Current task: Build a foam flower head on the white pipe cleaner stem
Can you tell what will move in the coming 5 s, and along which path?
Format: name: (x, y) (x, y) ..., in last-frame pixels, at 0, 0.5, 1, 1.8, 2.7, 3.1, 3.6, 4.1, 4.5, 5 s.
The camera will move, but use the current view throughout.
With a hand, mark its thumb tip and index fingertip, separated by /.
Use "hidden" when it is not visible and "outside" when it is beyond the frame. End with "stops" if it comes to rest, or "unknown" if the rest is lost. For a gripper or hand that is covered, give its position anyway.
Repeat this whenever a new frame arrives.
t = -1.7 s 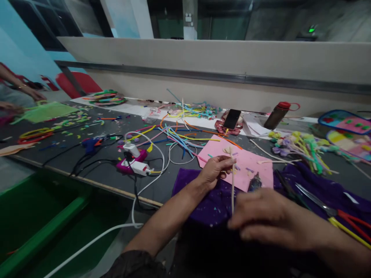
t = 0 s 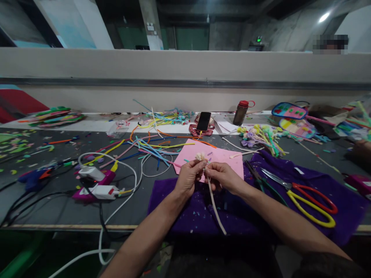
white pipe cleaner stem with flower head: (212, 193) (210, 192) (210, 193) (210, 195) (208, 200) (203, 202) (201, 201) (213, 193) (211, 195) (210, 191)
right hand: (205, 170)/(206, 178) (204, 170)/(207, 178) (204, 170)/(206, 178) (206, 169)/(208, 178) (215, 161)/(211, 163) (216, 159)/(214, 158) (219, 156)/(218, 157) (212, 164)/(207, 165) (211, 165)/(205, 165) (211, 163)/(210, 169)

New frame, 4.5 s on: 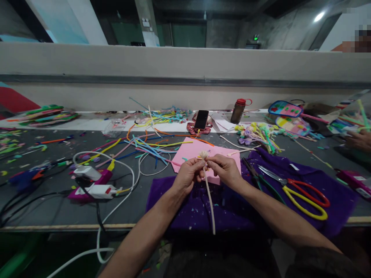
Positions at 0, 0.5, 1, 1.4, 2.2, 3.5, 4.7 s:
white pipe cleaner stem with flower head: (209, 192) (208, 188) (201, 190) (201, 190) (208, 190) (210, 191) (202, 193)
right hand: (208, 163)/(203, 163) (209, 161)/(208, 167) (208, 161)/(207, 168) (207, 163)/(203, 165) (204, 170)/(204, 175) (212, 156)/(211, 161) (210, 159)/(212, 166)

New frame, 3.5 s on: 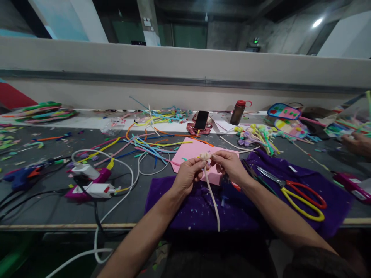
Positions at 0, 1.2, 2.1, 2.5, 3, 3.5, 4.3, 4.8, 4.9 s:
white pipe cleaner stem with flower head: (210, 192) (202, 193) (216, 183) (213, 186) (213, 187) stops
right hand: (213, 156)/(211, 161) (211, 159)/(213, 166) (210, 161)/(212, 165) (207, 167)/(207, 170) (205, 168)/(206, 173) (202, 170)/(205, 171) (206, 165)/(206, 173) stops

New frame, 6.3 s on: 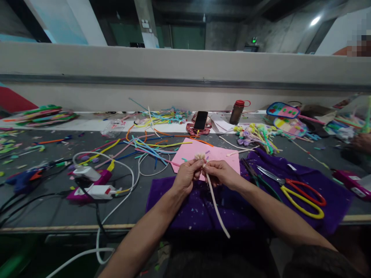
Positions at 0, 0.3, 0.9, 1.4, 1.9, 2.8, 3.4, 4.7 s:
white pipe cleaner stem with flower head: (212, 195) (216, 195) (208, 192) (208, 192) (208, 193) (215, 193) (219, 189) (203, 185)
left hand: (204, 160)/(206, 163) (205, 161)/(208, 161) (208, 165)/(210, 169) (209, 166)/(211, 169) (205, 163)/(207, 164) (205, 162)/(206, 166) (206, 161)/(207, 164) (203, 158)/(201, 164)
right hand: (205, 167)/(204, 175) (206, 165)/(205, 174) (210, 165)/(210, 158) (211, 163)/(210, 161) (205, 169)/(207, 171) (205, 168)/(208, 171) (206, 166)/(208, 170) (216, 157)/(210, 155)

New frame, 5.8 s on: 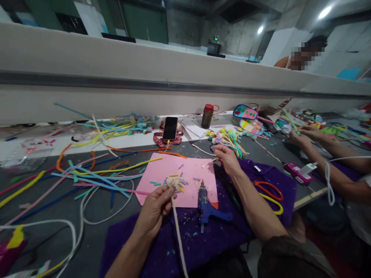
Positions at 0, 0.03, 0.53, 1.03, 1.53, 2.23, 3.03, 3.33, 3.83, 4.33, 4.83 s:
white pipe cleaner stem with flower head: (176, 222) (177, 222) (172, 230) (175, 227) (171, 231) (172, 234) (171, 238) (173, 238) (174, 237) (160, 237) (165, 238)
left hand: (174, 188)/(172, 193) (174, 188)/(172, 193) (169, 192)/(168, 196) (175, 194)/(171, 198) (179, 193)/(176, 198) (183, 196)/(178, 198) (186, 200)/(186, 201) (187, 201)/(188, 201) (187, 199)/(186, 200) (170, 190)/(173, 191) (174, 193)/(176, 194)
right hand: (214, 151)/(213, 149) (212, 152)/(211, 150) (195, 178)/(193, 175) (193, 185)/(190, 182) (193, 184)/(190, 185) (192, 189)/(190, 191) (191, 200)/(182, 185) (189, 199)/(182, 191) (190, 194)/(183, 179) (191, 189)/(186, 175) (190, 194)/(184, 180)

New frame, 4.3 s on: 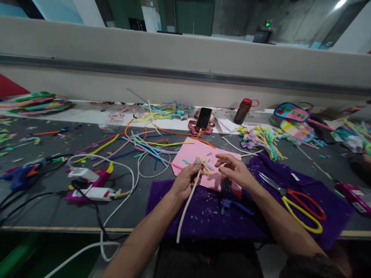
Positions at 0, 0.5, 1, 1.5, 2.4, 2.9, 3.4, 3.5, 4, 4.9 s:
white pipe cleaner stem with flower head: (190, 198) (194, 200) (194, 203) (195, 200) (222, 212) (242, 264) outside outside outside outside
left hand: (202, 166)/(204, 168) (205, 169)/(206, 171) (216, 179)/(212, 190) (215, 177)/(214, 181) (219, 203)/(222, 200) (229, 239)/(225, 212) (234, 273)/(224, 230) outside/(227, 236) (234, 269)/(229, 236) (238, 274)/(233, 239)
right hand: (220, 170)/(216, 158) (219, 173)/(215, 162) (218, 182)/(212, 167) (222, 176)/(216, 162) (222, 210)/(220, 205) (234, 237)/(229, 239) outside/(232, 269) outside/(231, 270) (241, 276)/(236, 270) (238, 259)/(233, 260)

